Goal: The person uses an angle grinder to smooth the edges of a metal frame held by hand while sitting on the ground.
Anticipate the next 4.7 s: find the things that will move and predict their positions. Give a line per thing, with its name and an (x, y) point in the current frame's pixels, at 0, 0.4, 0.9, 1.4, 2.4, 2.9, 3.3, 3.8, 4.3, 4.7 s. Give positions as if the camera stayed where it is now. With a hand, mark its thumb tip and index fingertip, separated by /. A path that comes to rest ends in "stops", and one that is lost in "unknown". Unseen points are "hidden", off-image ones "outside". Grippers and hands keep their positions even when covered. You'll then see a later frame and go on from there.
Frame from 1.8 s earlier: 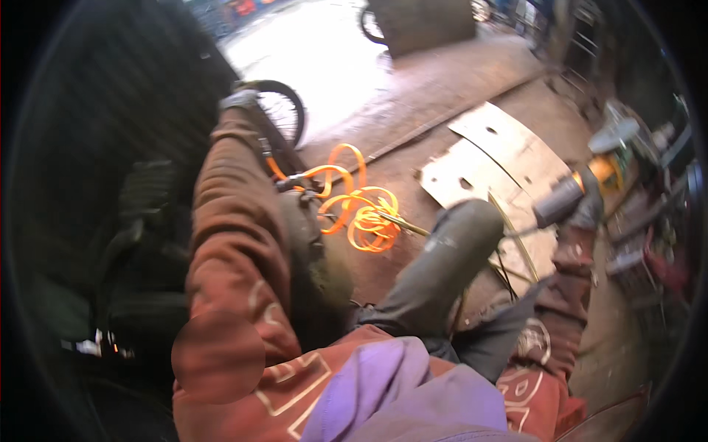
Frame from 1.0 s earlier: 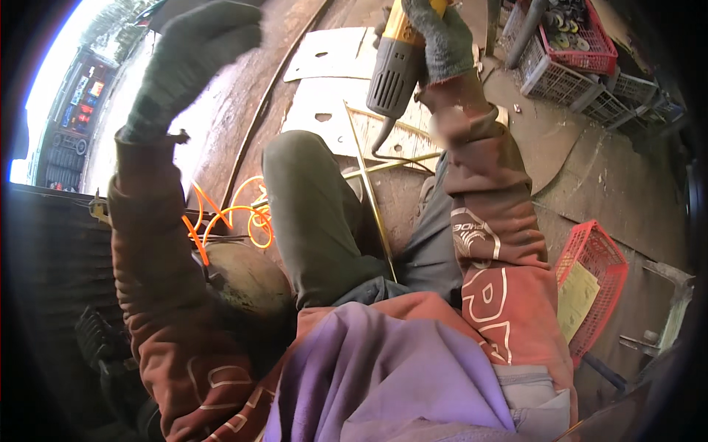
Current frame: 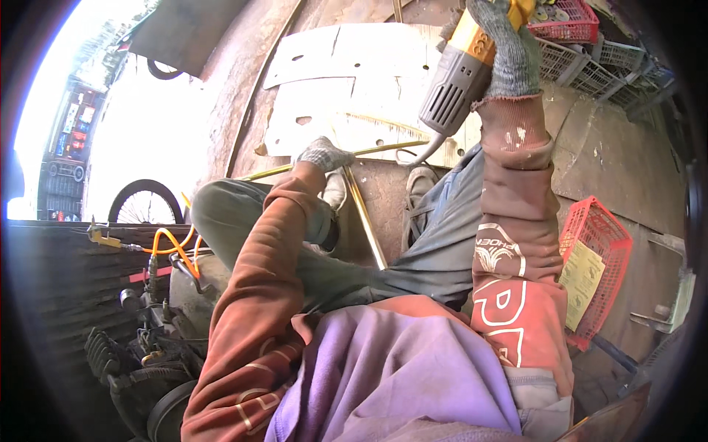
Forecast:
yellow angle grinder: (469, 53) (497, 53) (502, 46) (522, 72) (501, 73) (506, 73) (530, 83) (499, 96) (494, 85) (497, 96)
gold metal tube frame: (352, 166) (292, 98) (226, 22) (266, 30) (319, 33) (316, 45) (320, 59) (343, 73) (276, 7) (239, 53)
left hand: (349, 160)/(330, 154) (294, 95)/(278, 99) outside (283, 28)/(269, 34) (290, 40)/(294, 41) (273, 54)/(269, 49) (281, 45)/(266, 42) (302, 54)/(296, 51) (304, 48)/(324, 22) (291, 25)/(314, 21)
right hand: (481, 5)/(478, 2) (506, 18)/(514, 10) (501, 19)/(516, 9) (524, 44)/(528, 39) (513, 44)/(504, 40) (519, 47)/(505, 44) (543, 60)/(527, 59) (514, 76)/(494, 70) (522, 77)/(474, 59) (521, 78)/(479, 65)

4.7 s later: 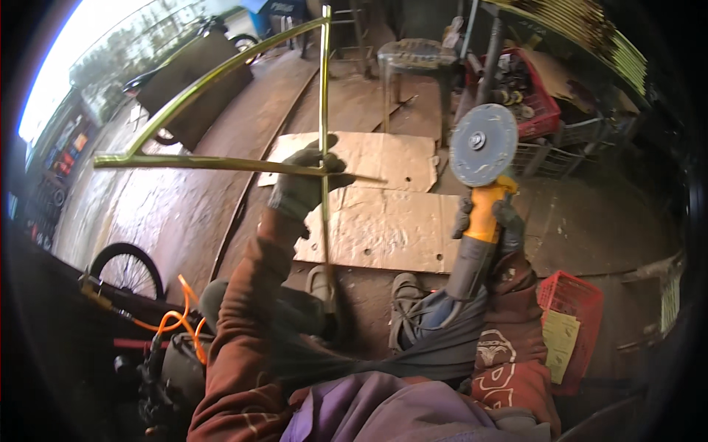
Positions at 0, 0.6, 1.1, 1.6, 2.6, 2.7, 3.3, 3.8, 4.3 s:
yellow angle grinder: (482, 219) (456, 221) (446, 222) (445, 230) (370, 295) (371, 295) (370, 287) (375, 290) (394, 264)
gold metal tube frame: (271, 164) (290, 222) (304, 215) (286, 203) (298, 249) (299, 248) (301, 248) (310, 254) (302, 259)
left hand: (315, 142)/(332, 141) (306, 142)/(320, 157) (300, 132)/(317, 140) (281, 86)/(268, 65) (351, 98)/(347, 90) (355, 100)/(351, 93) (373, 99)/(366, 103) (383, 123)/(380, 120) (369, 147)/(369, 138)
right hand: (502, 204)/(468, 193) (462, 215)/(443, 203) (449, 221)/(436, 206) (439, 237)/(442, 201) (365, 322)/(370, 272) (364, 324)/(368, 271) (359, 311)/(364, 267) (367, 317)/(373, 273) (374, 279)/(389, 247)

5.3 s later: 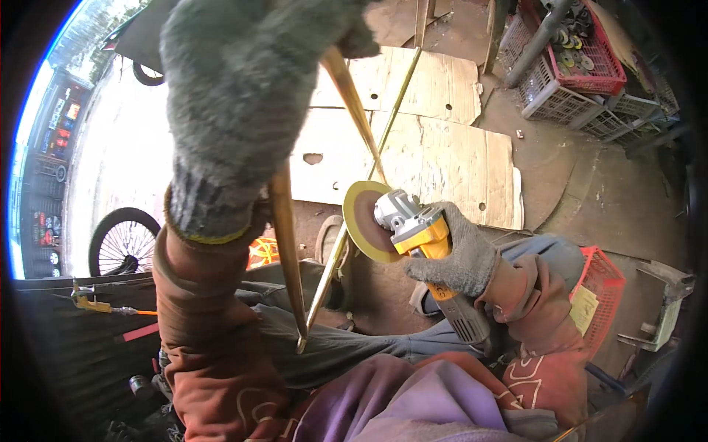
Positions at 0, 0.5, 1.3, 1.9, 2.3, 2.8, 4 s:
yellow angle grinder: (428, 243) (422, 236) (426, 224) (464, 248) (471, 255) (468, 259) (468, 271)
gold metal tube frame: (360, 166) (385, 141) (367, 142) (444, 196) (462, 204) (464, 207) (460, 212)
left hand: outside (275, 3)/outside outside (633, 304)/(646, 259) (627, 336)/(642, 282) (628, 339)/(637, 295) (633, 344)/(628, 312)
right hand: (408, 268)/(423, 219) (405, 255)/(416, 209) (409, 244)/(420, 203) (464, 319)/(481, 267) (472, 335)/(492, 285) (475, 343)/(496, 296) (466, 340)/(490, 300)

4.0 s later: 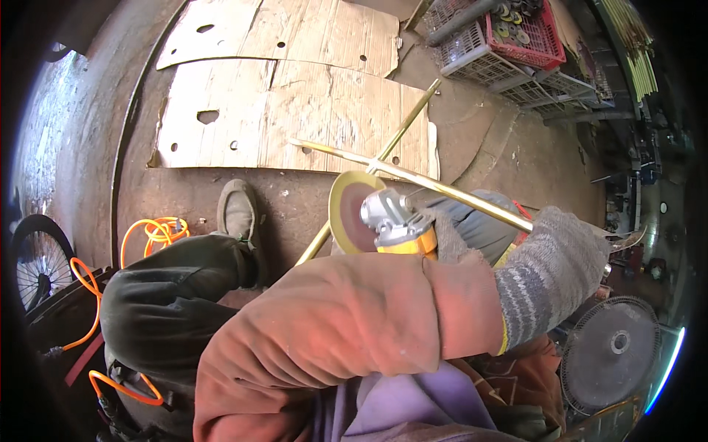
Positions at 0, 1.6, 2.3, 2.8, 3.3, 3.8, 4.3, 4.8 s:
yellow angle grinder: (403, 232) (389, 246) (388, 265) (388, 256) (366, 235) (348, 243) (340, 252) (354, 216)
gold metal tube frame: (383, 167) (381, 168) (377, 177) (377, 174) (360, 374) (350, 337) (337, 323) (330, 303)
left hand: (588, 296)/(576, 267) (570, 225)/(590, 224) (554, 293)/(555, 276) (564, 281)/(563, 267) (639, 91)/(613, 45) outside outside outside
right hand: (414, 308)/(431, 262) (399, 315)/(415, 273) (343, 417)/(339, 375) (379, 360)/(388, 316) (347, 268)/(366, 207) (337, 291)/(327, 232) (334, 301)/(328, 246) (337, 260)/(343, 200)

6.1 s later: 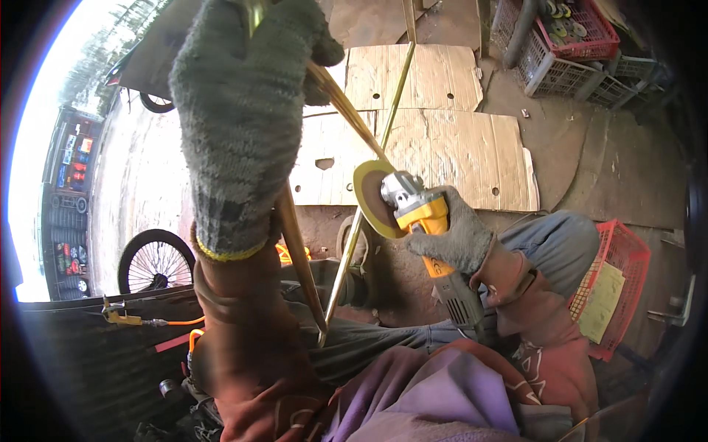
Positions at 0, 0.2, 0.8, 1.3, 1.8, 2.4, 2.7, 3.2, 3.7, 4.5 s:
yellow angle grinder: (427, 223) (418, 248) (563, 261) (521, 274) (484, 257) (457, 216) (459, 239) (459, 223) (452, 230) (451, 229)
gold metal tube frame: (365, 155) (364, 156) (351, 155) (314, 195) (312, 210) (287, 138) (290, 139) (298, 136) (305, 131) (314, 126)
left hand: (303, 8)/(307, 3) outside outside outside/(308, 50) (363, 34)/(358, 75) (438, 78)/(419, 102) (443, 81)/(424, 99) (462, 91)/(441, 100) (483, 83)/(459, 88) (513, 83)/(486, 76)
right hand: (408, 245)/(416, 208) (402, 271)/(412, 223) (583, 239)/(573, 198) (511, 289)/(517, 222) (470, 290)/(478, 221) (456, 248)/(455, 185) (454, 265)/(455, 198) (450, 253)/(463, 187) (440, 261)/(457, 199) (434, 261)/(449, 212)

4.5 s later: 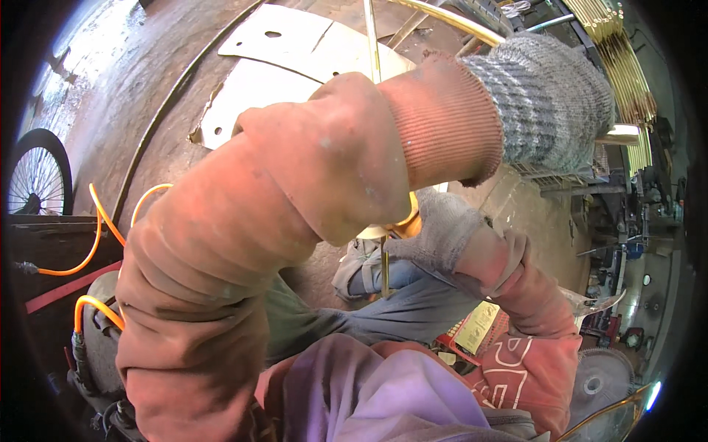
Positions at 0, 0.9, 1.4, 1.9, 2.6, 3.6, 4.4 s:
yellow angle grinder: (407, 221) (405, 212) (405, 227) (397, 207) (383, 197) (389, 200) (383, 213)
gold metal tube frame: (376, 69) (383, 55) (395, 134) (431, 108) (432, 100) (413, 102) (415, 115)
left hand: (578, 152)/(558, 136) (571, 148)/(553, 129) (570, 103)/(551, 87) (539, 38)/(523, 25) outside outside (506, 9)/(500, 10)
right hand: (388, 247)/(403, 206) (393, 245)/(414, 187) (397, 253)/(413, 196) (383, 234)/(398, 183) (366, 221)/(379, 177) (372, 227)/(394, 171) (369, 240)/(385, 188)

